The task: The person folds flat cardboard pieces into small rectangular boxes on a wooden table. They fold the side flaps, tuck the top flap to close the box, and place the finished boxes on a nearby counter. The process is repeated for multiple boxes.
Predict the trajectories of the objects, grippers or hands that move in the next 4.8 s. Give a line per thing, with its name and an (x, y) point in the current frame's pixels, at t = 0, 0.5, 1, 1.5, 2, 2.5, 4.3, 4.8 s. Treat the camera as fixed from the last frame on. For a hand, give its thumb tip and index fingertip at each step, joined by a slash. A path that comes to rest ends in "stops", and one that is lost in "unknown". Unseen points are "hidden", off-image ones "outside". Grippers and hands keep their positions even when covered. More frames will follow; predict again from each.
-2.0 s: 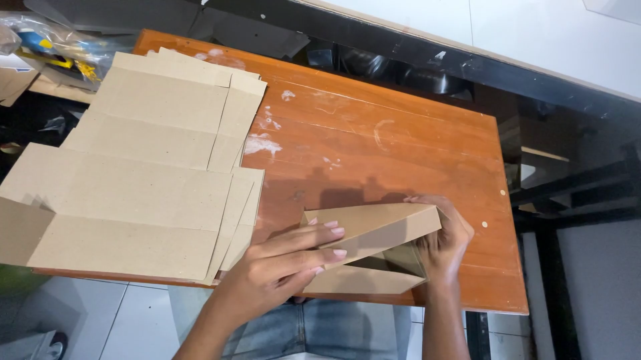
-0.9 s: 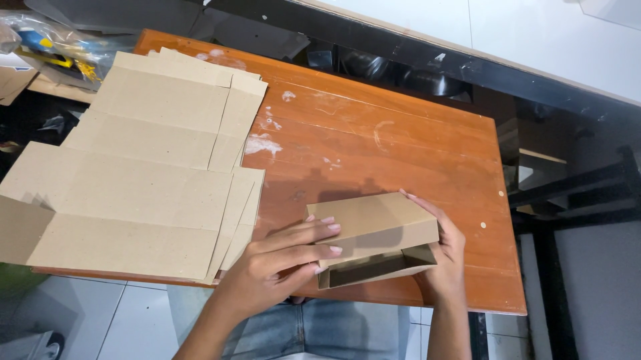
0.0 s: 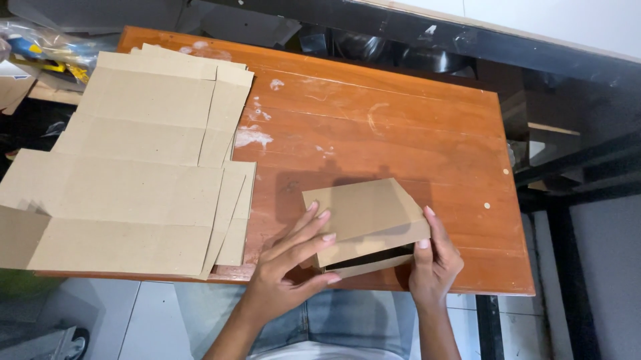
folded brown cardboard box: (367, 225) (364, 221) (360, 231) (357, 226) (357, 219) (353, 217) hidden hidden
left hand: (341, 276)/(336, 238) (320, 256)/(331, 239) (308, 252)/(324, 251) (311, 259)/(323, 242) (309, 256)/(310, 227) (301, 258)/(292, 212) unknown
right hand: (425, 239)/(429, 213) (432, 245)/(429, 228) (418, 268)/(419, 262) (408, 258)/(414, 252) (408, 263)/(411, 250) (404, 260)/(421, 185) unknown

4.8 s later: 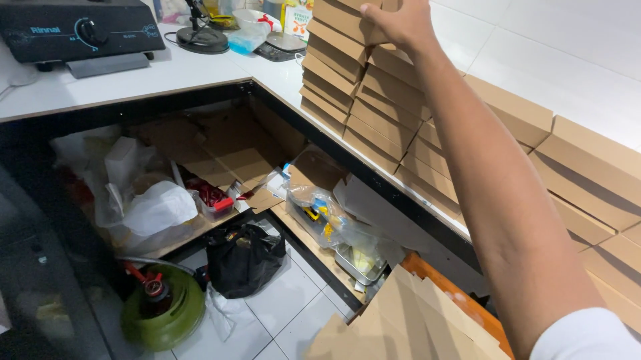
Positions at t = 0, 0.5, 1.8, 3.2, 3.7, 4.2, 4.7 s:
flat cardboard box blank: (406, 328) outside outside outside outside outside outside
right hand: (362, 7)/outside outside outside outside outside outside outside

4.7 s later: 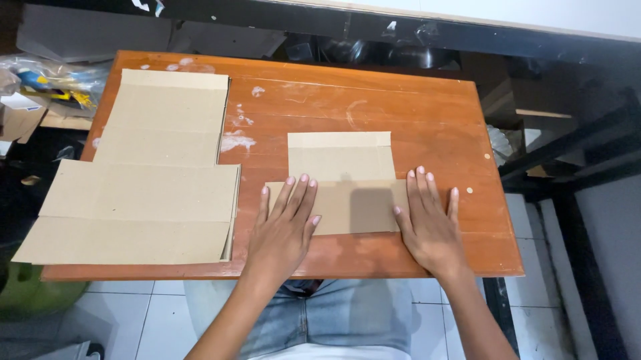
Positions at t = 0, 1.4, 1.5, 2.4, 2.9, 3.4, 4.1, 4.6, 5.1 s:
flat cardboard box blank: (345, 188) (347, 203) (348, 213) (353, 218) (352, 215) (355, 215) (350, 215) (348, 227) (341, 234)
left hand: (318, 216)/(313, 185) (305, 246)/(325, 245) (329, 287)/(337, 249) (345, 277)/(351, 262) (342, 272)/(367, 217) (353, 155)/(337, 119) (333, 139)/(330, 121) (321, 180)/(325, 158) (342, 217)/(338, 171)
right hand: (392, 205)/(406, 175) (504, 176)/(486, 164) (460, 177)/(444, 174) (363, 120)/(351, 119) (344, 147)/(330, 132) (365, 140)/(350, 136) (372, 169)/(369, 134) (372, 163)/(370, 164) (362, 210)/(361, 209)

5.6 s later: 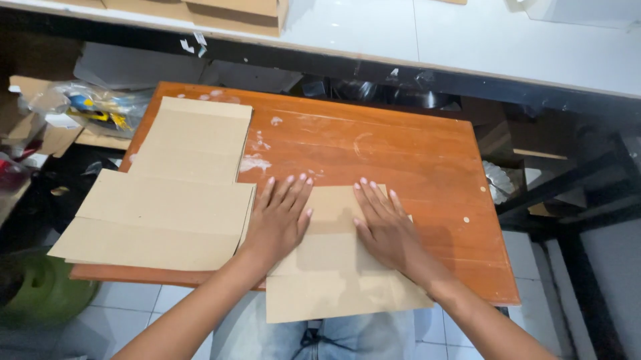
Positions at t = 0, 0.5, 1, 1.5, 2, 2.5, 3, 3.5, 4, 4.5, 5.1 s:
flat cardboard box blank: (340, 250) (340, 255) (342, 254) (346, 234) (362, 215) (352, 213) (350, 207) (350, 203) (354, 208) stops
left hand: (314, 215)/(312, 188) (305, 217)/(303, 185) (321, 250)/(316, 195) (337, 188)/(330, 162) (326, 208)/(318, 179) (304, 282)/(298, 248) (323, 300)/(339, 276) (316, 269)/(303, 230) (329, 271)/(337, 250) (325, 267)/(331, 244) (333, 286)/(337, 259)
right hand: (357, 223)/(356, 192) (294, 287)/(307, 230) (344, 299)/(339, 277) (353, 311)/(334, 281) (358, 300)/(347, 265) (347, 296)/(339, 264) (361, 272)/(355, 250) (335, 288)/(336, 250) (339, 249)/(332, 225) (335, 240)/(321, 215) (343, 233)/(332, 203)

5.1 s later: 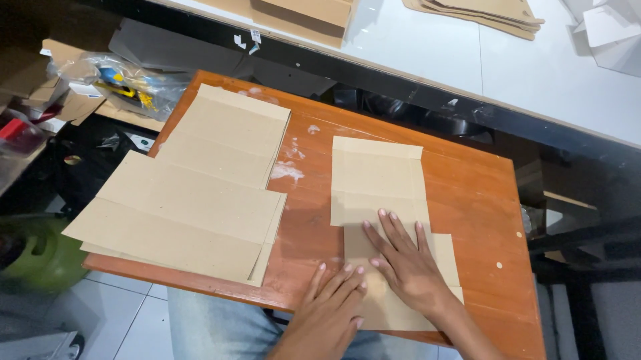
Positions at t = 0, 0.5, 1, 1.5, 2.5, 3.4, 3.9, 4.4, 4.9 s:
flat cardboard box blank: (389, 235) (380, 255) (378, 253) (378, 251) (381, 261) (381, 261) (384, 248) (382, 249) (380, 253)
left hand: (358, 316)/(365, 286) (359, 279)/(354, 230) (369, 287)/(350, 249) (367, 286)/(350, 246) (357, 242)/(340, 215) (371, 253)/(352, 219) stops
right hand: (373, 258)/(365, 225) (368, 280)/(359, 246) (340, 248)/(335, 215) (337, 236)/(338, 198) (367, 220)/(363, 199) (350, 212)/(337, 192) (344, 178)/(344, 155) (341, 168)/(337, 163) (355, 214)/(340, 193)

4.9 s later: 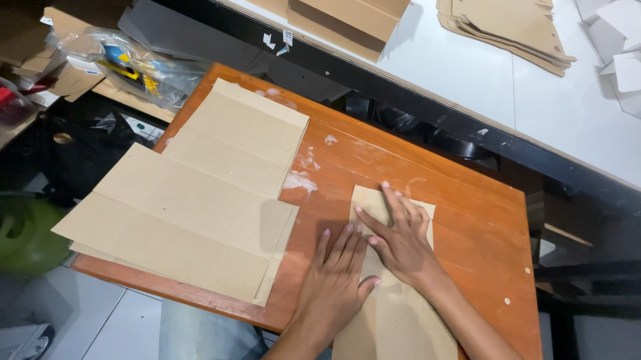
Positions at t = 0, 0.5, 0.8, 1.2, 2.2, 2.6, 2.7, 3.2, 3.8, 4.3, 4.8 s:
flat cardboard box blank: (393, 280) (396, 282) (397, 283) (401, 292) (401, 296) (395, 299) (395, 302) (394, 299) (393, 298) (389, 297) (391, 303)
left hand: (380, 279)/(365, 235) (380, 280)/(366, 237) (381, 278)/(366, 239) (382, 281)/(371, 239) (427, 242)/(416, 214) (424, 247)/(411, 210) (423, 246)/(408, 212) (415, 239)/(404, 212) (409, 233)/(410, 213) (405, 232)/(408, 207) (408, 239)/(407, 209)
right hand: (371, 236)/(356, 211) (371, 218)/(352, 199) (375, 216)/(364, 193) (389, 222)/(399, 188) (432, 226)/(430, 198) (418, 245)/(413, 221) (417, 258)/(418, 234) (422, 260)/(440, 225) (417, 243)/(416, 222) (416, 286)/(413, 255) (409, 322)/(428, 280)

